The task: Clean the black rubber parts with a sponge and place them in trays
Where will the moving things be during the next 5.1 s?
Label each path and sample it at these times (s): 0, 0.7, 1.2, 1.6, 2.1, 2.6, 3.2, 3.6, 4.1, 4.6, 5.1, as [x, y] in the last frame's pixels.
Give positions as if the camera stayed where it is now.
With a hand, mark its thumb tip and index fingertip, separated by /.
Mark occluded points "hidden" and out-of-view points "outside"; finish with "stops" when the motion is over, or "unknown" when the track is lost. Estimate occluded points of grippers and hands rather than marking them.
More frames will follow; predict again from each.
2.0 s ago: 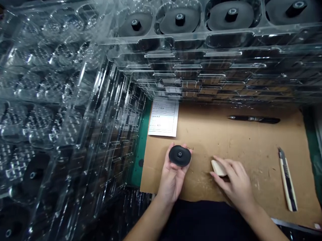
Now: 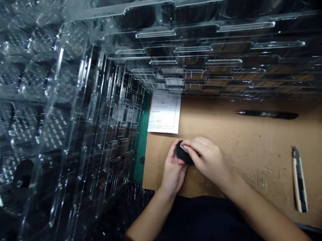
black rubber disc with center post: [183, 153] [186, 152] [221, 214] [233, 233] outside [238, 212] [211, 190] [212, 195] [220, 213] [235, 236] [229, 231]
cream wedge-shaped sponge: [184, 147] [228, 173] [221, 207] outside outside outside [224, 168] [247, 182] outside outside [241, 201]
left hand: [185, 158]/[178, 142] [183, 158]/[180, 139] [227, 233]/[218, 185] outside/[228, 194] outside/[235, 192] outside/[235, 217] [196, 199]/[204, 163] [204, 211]/[205, 169] outside/[218, 184] outside/[224, 188] outside/[235, 202]
right hand: [191, 153]/[184, 153] [230, 166]/[224, 163] [235, 232]/[219, 225] outside outside outside [220, 175]/[224, 158] [246, 185]/[238, 170] outside outside outside

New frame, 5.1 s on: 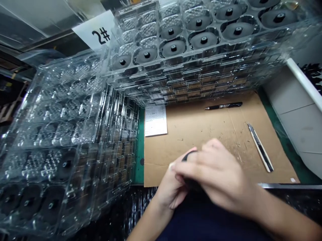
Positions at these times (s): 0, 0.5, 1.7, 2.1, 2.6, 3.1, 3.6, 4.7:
black rubber disc with center post: [190, 167] [187, 165] hidden [183, 170] [194, 178] [191, 170] [188, 163] [180, 176]
cream wedge-shaped sponge: [202, 156] [204, 152] [173, 173] [181, 170] [191, 165] [176, 171] [211, 149] [207, 157]
left hand: [191, 170]/[196, 155] [175, 169]/[187, 148] unknown
right hand: [196, 164]/[181, 160] [206, 153]/[200, 147] [191, 169]/[176, 169] [205, 158]/[198, 156] [200, 172]/[182, 171] [206, 170]/[188, 166] [210, 154]/[204, 145] [207, 156]/[201, 150]

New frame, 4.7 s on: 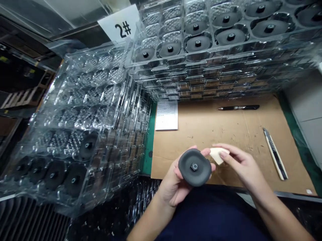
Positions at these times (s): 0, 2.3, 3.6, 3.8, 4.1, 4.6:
black rubber disc with center post: [195, 167] [204, 173] [193, 164] [201, 183] [210, 198] [211, 164]
cream wedge-shaped sponge: [218, 155] [180, 159] [207, 149] [207, 148] [210, 150] hidden
left hand: [181, 169]/[196, 149] [198, 166]/[204, 157] [173, 156]/[200, 149] [196, 184]/[190, 148] [207, 191]/[191, 166] [192, 156]/[195, 159]
right hand: [219, 154]/[212, 148] [201, 166]/[187, 160] [209, 150]/[205, 144] [209, 149]/[205, 143] [218, 160]/[217, 147] [226, 149]/[213, 161]

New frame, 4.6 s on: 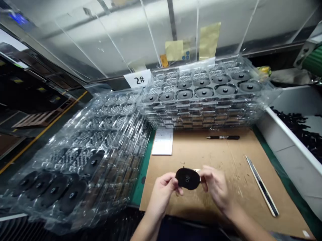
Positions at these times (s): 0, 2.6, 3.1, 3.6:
black rubber disc with center post: [188, 179] [169, 85] stops
right hand: [206, 171]/[200, 185] outside unknown

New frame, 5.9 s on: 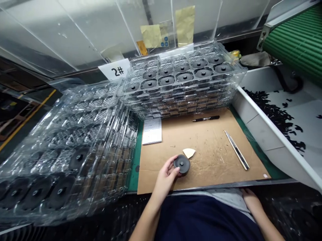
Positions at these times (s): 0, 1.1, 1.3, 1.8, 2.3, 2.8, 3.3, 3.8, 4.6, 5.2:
cream wedge-shaped sponge: [189, 153] [189, 153] [189, 153] [189, 153] [189, 153] [189, 153] [189, 153] [182, 152] [164, 165] [198, 160]
black rubber disc with center post: [182, 164] [185, 171] [181, 168] [175, 163] [173, 164] [173, 168] [171, 168] [162, 160] [164, 158] [172, 159]
left hand: [180, 167]/[178, 156] [181, 175]/[179, 157] [175, 172]/[176, 154] [164, 160]/[181, 159] [162, 160]/[181, 162] [162, 162]/[182, 167] [160, 164]/[175, 159] [158, 166]/[162, 151] [162, 167]/[165, 146] [161, 162]/[174, 148]

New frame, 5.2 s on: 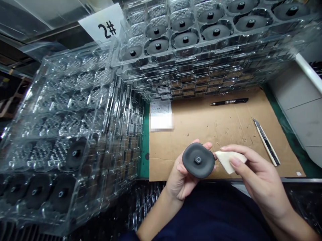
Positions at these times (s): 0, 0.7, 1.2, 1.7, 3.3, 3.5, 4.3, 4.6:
cream wedge-shaped sponge: [229, 161] [187, 170] hidden hidden hidden [195, 138] [181, 158] [210, 152]
black rubber disc with center post: [198, 160] [189, 158] [197, 159] hidden hidden hidden [189, 163] [181, 156]
left hand: [184, 165]/[197, 143] [191, 175]/[187, 142] [189, 176]/[188, 141] unknown
right hand: [232, 163]/[224, 150] [197, 174]/[183, 164] [209, 164]/[198, 155] [199, 152]/[186, 149] [191, 163]/[179, 161] [202, 146]/[190, 142] [206, 163]/[190, 154] [213, 148]/[208, 144]

